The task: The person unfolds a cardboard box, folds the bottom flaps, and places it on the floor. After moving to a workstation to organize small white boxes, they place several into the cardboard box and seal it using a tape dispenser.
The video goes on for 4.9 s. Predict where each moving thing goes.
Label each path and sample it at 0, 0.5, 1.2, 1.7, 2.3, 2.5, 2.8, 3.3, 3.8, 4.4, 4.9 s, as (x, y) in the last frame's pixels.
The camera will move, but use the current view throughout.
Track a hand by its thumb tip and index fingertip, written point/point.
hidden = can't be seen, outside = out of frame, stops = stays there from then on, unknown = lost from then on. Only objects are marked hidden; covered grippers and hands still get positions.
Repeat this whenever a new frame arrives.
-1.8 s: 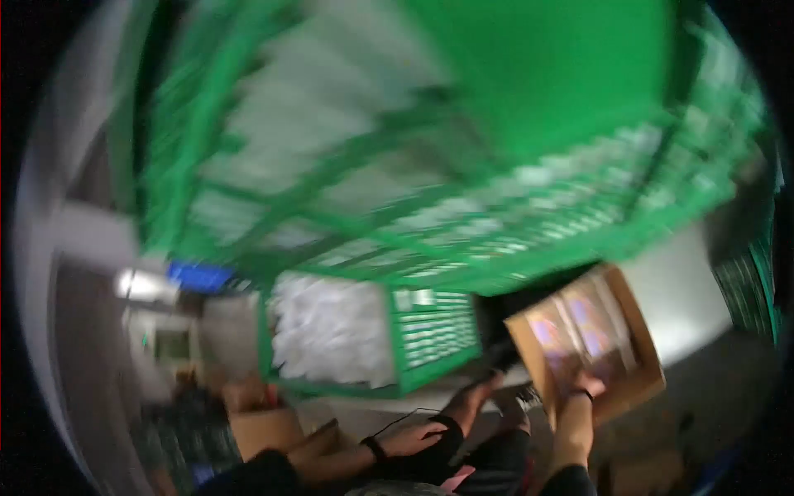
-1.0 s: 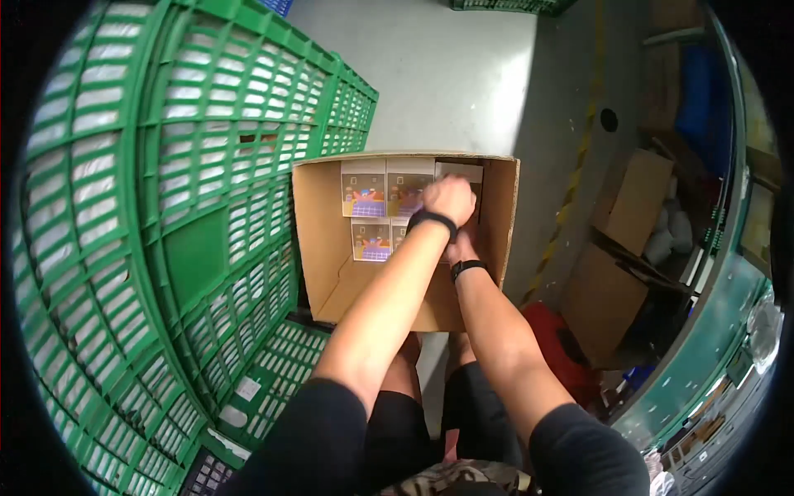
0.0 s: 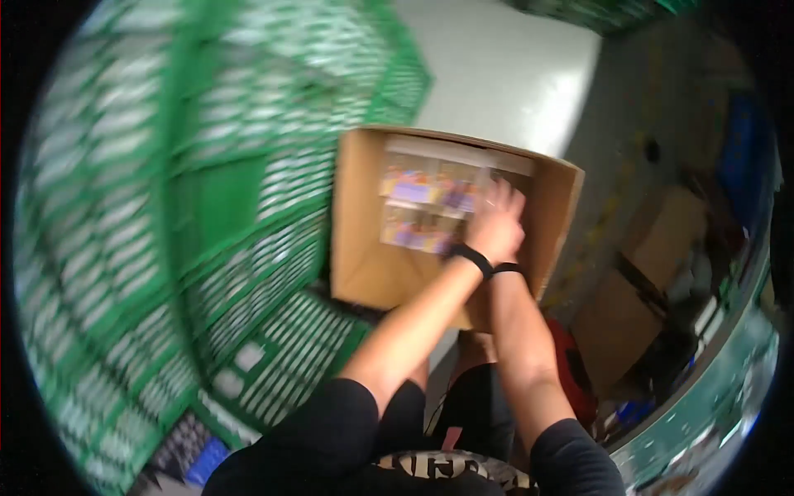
plain brown cardboard box: hidden outside (269, 473) (287, 465) (369, 492) (396, 487) (440, 477) (439, 485) (443, 476) (429, 447) (439, 431)
small white box with colorful print: (509, 188) (498, 221) stops
left hand: (515, 232)/(514, 204) (442, 494)/(446, 483) (298, 446)/(299, 442) (339, 446)/(342, 443) (397, 448)/(392, 444) (429, 440)/(430, 433) (474, 415)/(474, 407) (457, 427)/(464, 407) (414, 434)/(404, 422) (419, 405)/(424, 393) (422, 399)/(405, 376)
right hand: (513, 215)/(500, 205) (476, 335)/(489, 337) (436, 453)/(445, 435) (314, 474)/(318, 464) (306, 474)/(311, 469) (321, 474)/(327, 468) (342, 483)/(346, 476) outside/(396, 495) (427, 450)/(440, 446) (438, 417)/(462, 409) (447, 415)/(489, 412)

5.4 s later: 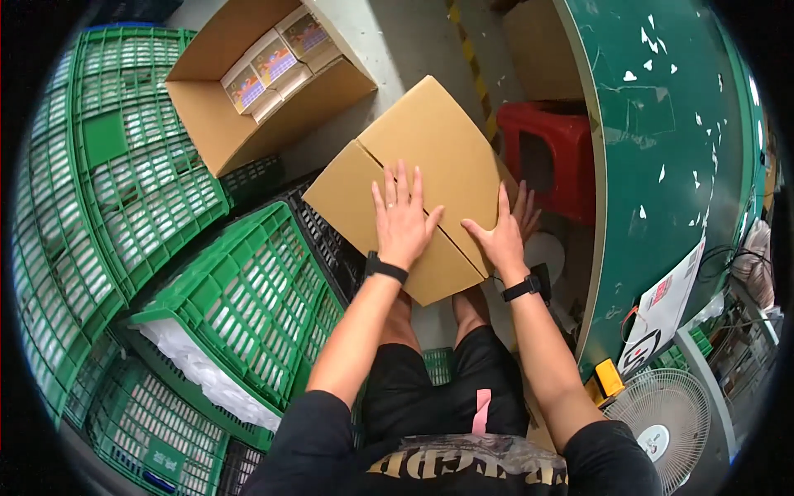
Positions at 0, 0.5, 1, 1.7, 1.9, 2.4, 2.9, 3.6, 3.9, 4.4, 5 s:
plain brown cardboard box: (416, 188) (425, 182) (442, 195) (432, 202) (433, 210) (392, 205) (380, 241) (393, 232) stops
yellow tape dispenser: (604, 383) (604, 383) (604, 383) (598, 371) (643, 414) (478, 132) (511, 177) (436, 254) (434, 255) (440, 264) (472, 287)
left hand: (437, 211)/(418, 171) (423, 191)/(403, 150) (352, 178)/(328, 176) (360, 196)/(336, 197) (359, 201)/(344, 201) (372, 188)/(342, 172) (387, 204)/(366, 177) (392, 207)/(392, 193) (399, 222)/(406, 221) (403, 229)/(411, 232) (379, 194)/(386, 200)
right hand: (466, 224)/(505, 183) (488, 235)/(504, 243) (485, 209)/(498, 197) (585, 396)/(596, 391) (604, 425)/(617, 403) (472, 151)/(488, 153) (504, 176)/(524, 181) (435, 267)/(442, 259) (431, 266)/(440, 258) (439, 278)/(448, 272) (472, 300)/(481, 296)

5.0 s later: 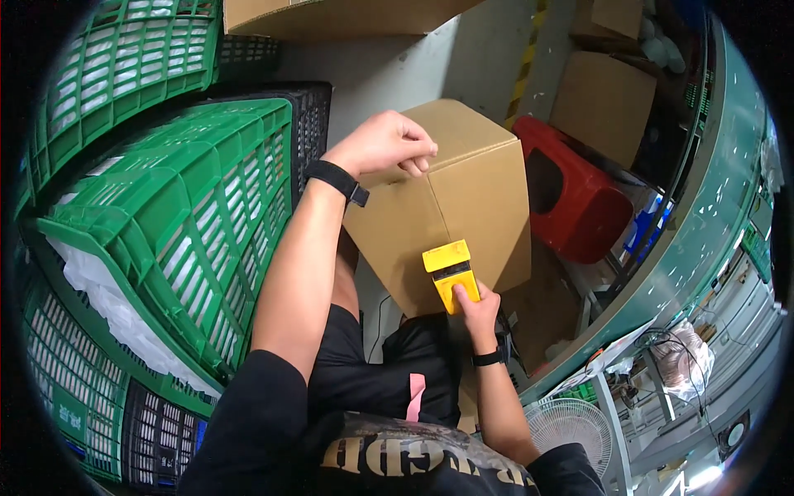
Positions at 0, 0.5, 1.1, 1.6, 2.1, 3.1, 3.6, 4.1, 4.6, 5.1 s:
plain brown cardboard box: (440, 205) (440, 205) (441, 202) (444, 200) (442, 198) (464, 226) (465, 230) (471, 234) (467, 207) (490, 207)
yellow tape dispenser: (452, 274) (448, 265) (445, 261) (446, 262) (444, 260) (453, 305) (457, 330) (452, 322) (448, 309) (455, 295)
left hand: (433, 149)/(430, 157) (423, 138)/(422, 147) (425, 150)/(419, 152) (429, 155)/(420, 157) (448, 168)/(427, 153) (454, 136)/(419, 135) (444, 126)/(409, 130) (446, 133)/(412, 100) (462, 265)/(478, 235) (489, 263)/(508, 237)
right hand: (456, 289)/(460, 287) (455, 273)/(460, 279) (453, 269)/(455, 279) (454, 270)/(456, 280) (449, 269)/(453, 275) (457, 316)/(463, 318) (459, 339)/(466, 337) (451, 329)/(456, 327) (444, 317)/(447, 310) (443, 295)/(441, 292)

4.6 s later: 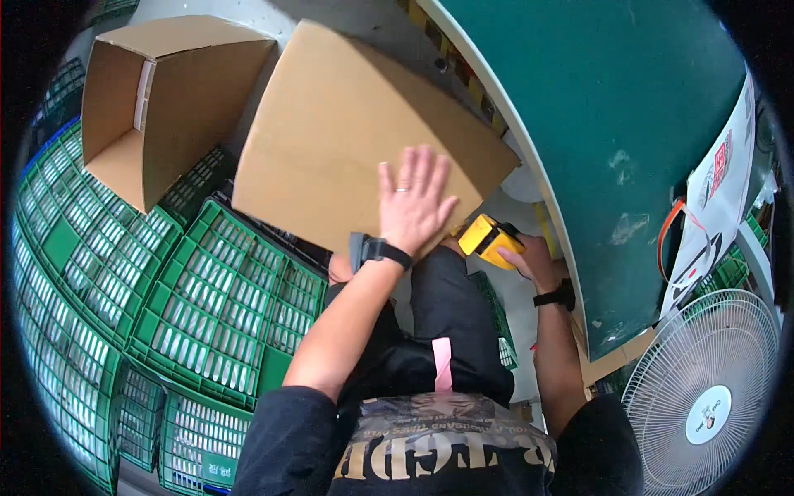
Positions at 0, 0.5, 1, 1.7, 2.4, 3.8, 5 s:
plain brown cardboard box: (360, 143) (354, 123) (347, 142) (342, 129) (319, 97) hidden (312, 91)
yellow tape dispenser: (491, 242) (473, 224) (496, 236) (460, 233) (490, 270) (709, 289) (709, 289)
left hand: (444, 190)/(423, 148) (466, 166)/(455, 121) (421, 144)/(414, 129) (452, 158)/(439, 118) (389, 170)/(389, 149) unknown
right hand: (500, 251)/(507, 239) (478, 229)/(482, 225) (505, 229)/(499, 234) (452, 217)/(469, 222) (489, 265)/(495, 273) unknown

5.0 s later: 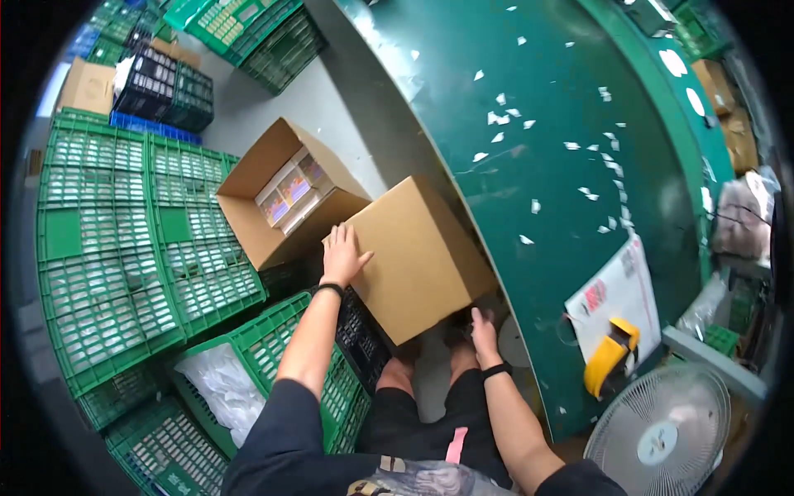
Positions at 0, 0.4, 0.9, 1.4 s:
plain brown cardboard box: (416, 258) (409, 268) (427, 277) (410, 280)
left hand: (367, 250)/(350, 226) (372, 289)/(342, 281) (352, 280)/(366, 283) (350, 290)/(355, 290)
right hand: (470, 312)/(475, 309) (476, 267)/(487, 260) (482, 247)/(484, 242) (603, 363)/(622, 356)

